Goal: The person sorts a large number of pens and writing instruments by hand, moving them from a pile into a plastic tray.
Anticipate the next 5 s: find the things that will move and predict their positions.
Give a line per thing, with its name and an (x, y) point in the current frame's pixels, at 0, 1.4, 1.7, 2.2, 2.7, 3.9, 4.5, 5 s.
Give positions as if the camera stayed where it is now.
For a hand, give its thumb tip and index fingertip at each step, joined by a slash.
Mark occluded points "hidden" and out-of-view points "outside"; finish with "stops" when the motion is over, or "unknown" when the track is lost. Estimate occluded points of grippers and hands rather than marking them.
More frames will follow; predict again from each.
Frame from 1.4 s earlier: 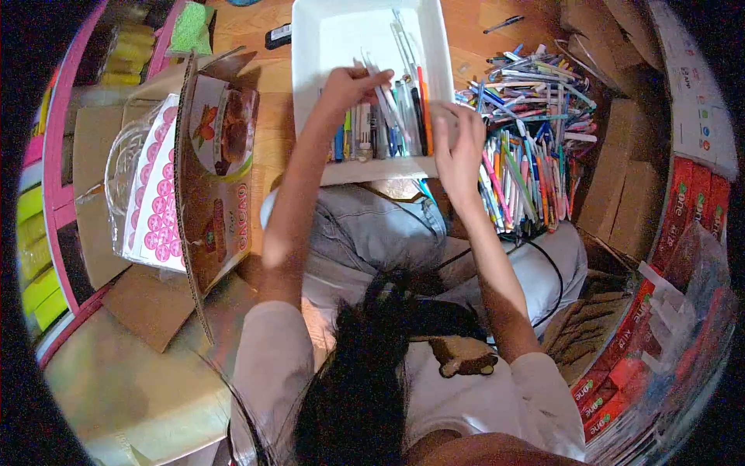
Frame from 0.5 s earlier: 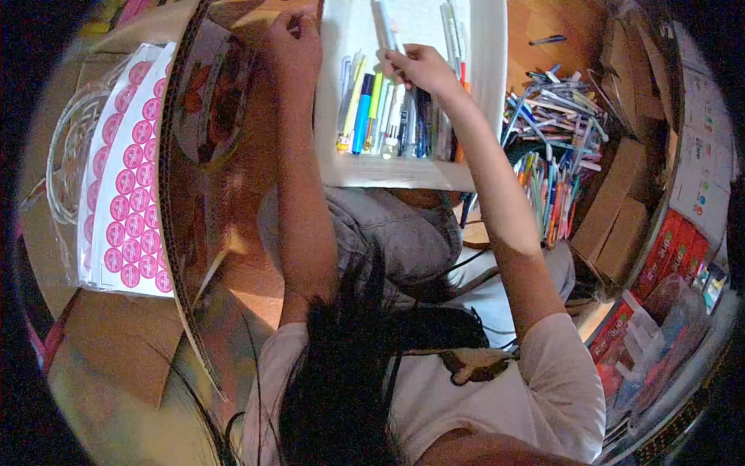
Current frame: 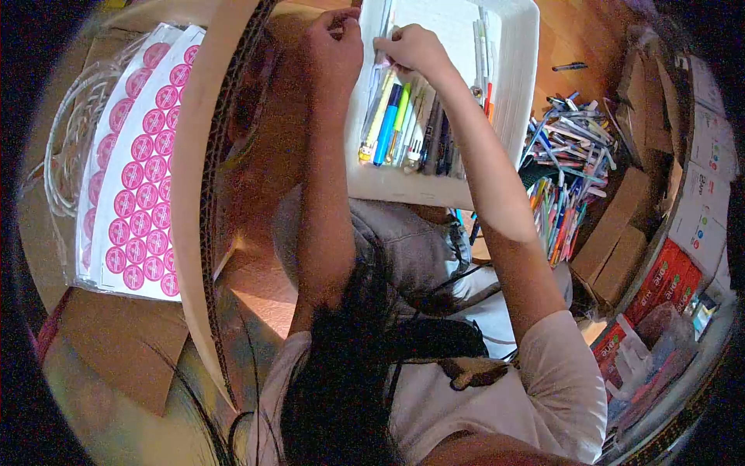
translucent blue pen: hidden (535, 136) (533, 125) (560, 83) (404, 26) stops
left hand: (355, 19)/(350, 14) (435, 55)/(438, 48) (430, 58)/(431, 53) (396, 47)/(397, 42) (373, 22)/(380, 18) (371, 21)/(377, 17) (391, 21)/(396, 21) (402, 27)/(408, 29)
right hand: (376, 46)/(392, 54) (536, 145)/(551, 142) (527, 139)/(540, 140) (555, 86)/(550, 84) (394, 16)/(411, 19) (387, 37)/(416, 16) (542, 135)/(554, 129) (523, 140)/(538, 140)

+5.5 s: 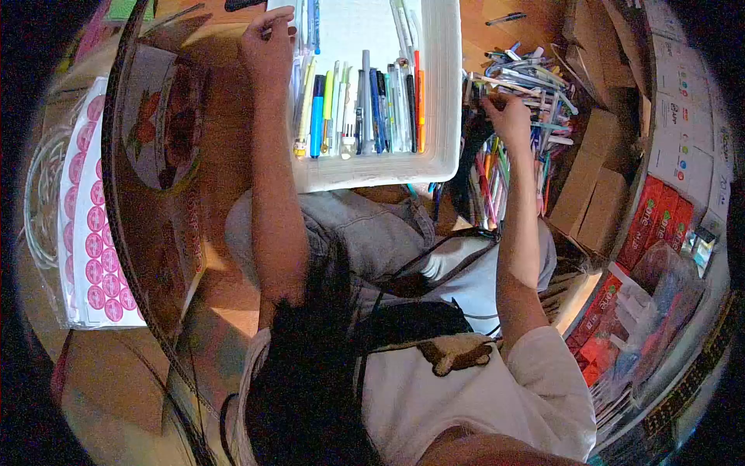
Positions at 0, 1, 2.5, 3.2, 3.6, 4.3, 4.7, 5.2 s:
black-capped marker: (480, 92) (323, 58) (329, 63) stops
left hand: (282, 17)/(288, 10) (282, 13)/(289, 11) (311, 18)/(315, 16) (509, 169)/(520, 164) (530, 185)/(538, 183) (526, 187)/(534, 186) (526, 186)/(537, 187) (539, 188)/(546, 179)
right hand: (484, 99)/(492, 97) (329, 55)/(339, 59) (382, 22)/(392, 20) (547, 222)/(548, 215) (548, 224)/(547, 218) (558, 229)/(556, 222) (527, 193)/(539, 191) (530, 186)/(541, 185)

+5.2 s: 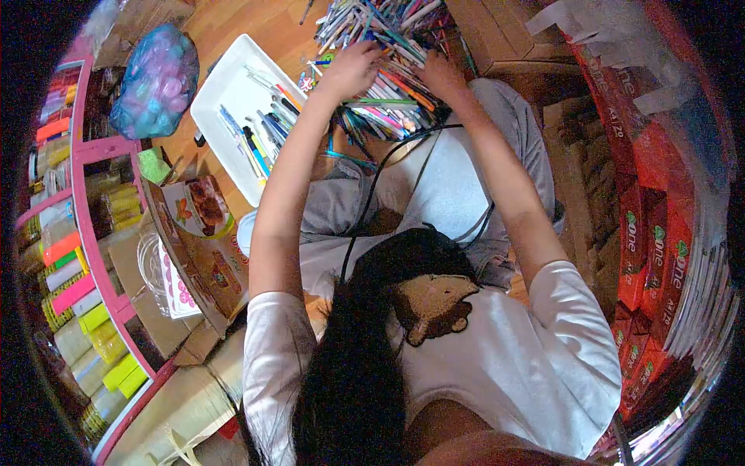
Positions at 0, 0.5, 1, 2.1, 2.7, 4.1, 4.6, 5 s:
thick white multicolor pen: (410, 52) (393, 47) (279, 112) (288, 93) (232, 108) stops
teal pen: hidden (379, 45) (253, 117) (269, 83) (225, 102) (221, 100) (229, 106) (228, 109)
pink and white pen: hidden (330, 59) (261, 127) (230, 123) (231, 123) hidden hidden hidden
left hand: (376, 68)/(383, 56) (338, 66)/(340, 56) (261, 118)/(268, 123) (224, 124)/(220, 125) (223, 125)/(220, 122) (231, 121)/(229, 124) (237, 121)/(229, 122) (238, 120)/(229, 123)
right hand: (411, 69)/(431, 58) (389, 68)/(400, 57) (282, 121)/(292, 117) (286, 100)/(294, 99) (233, 109)/(242, 104) (234, 116)/(240, 99) (242, 107)/(247, 104) (242, 114)/(243, 106)

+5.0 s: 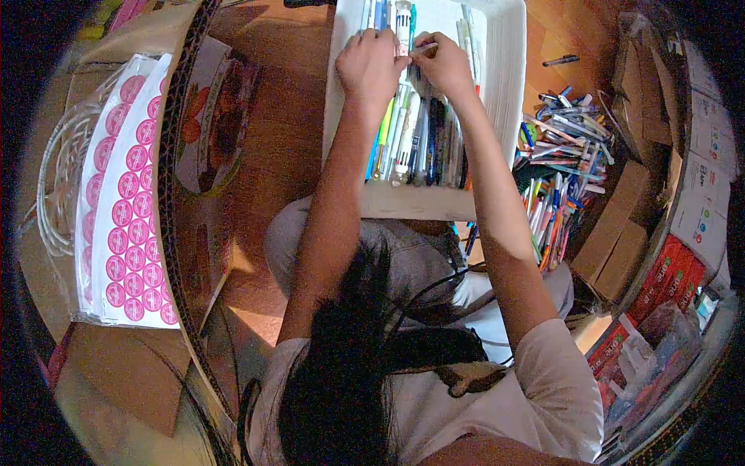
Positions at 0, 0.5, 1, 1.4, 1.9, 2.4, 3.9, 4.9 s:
bunch of light blue and clear pens: hidden hidden (543, 119) (599, 102) (440, 38) (426, 40) (436, 44) (428, 41)
right hand: (411, 53)/(421, 45) (541, 102)/(549, 92) (550, 133)/(546, 120) (608, 100)/(609, 88) outside outside/(441, 11) (435, 27)/(445, 30) (430, 19)/(438, 23)

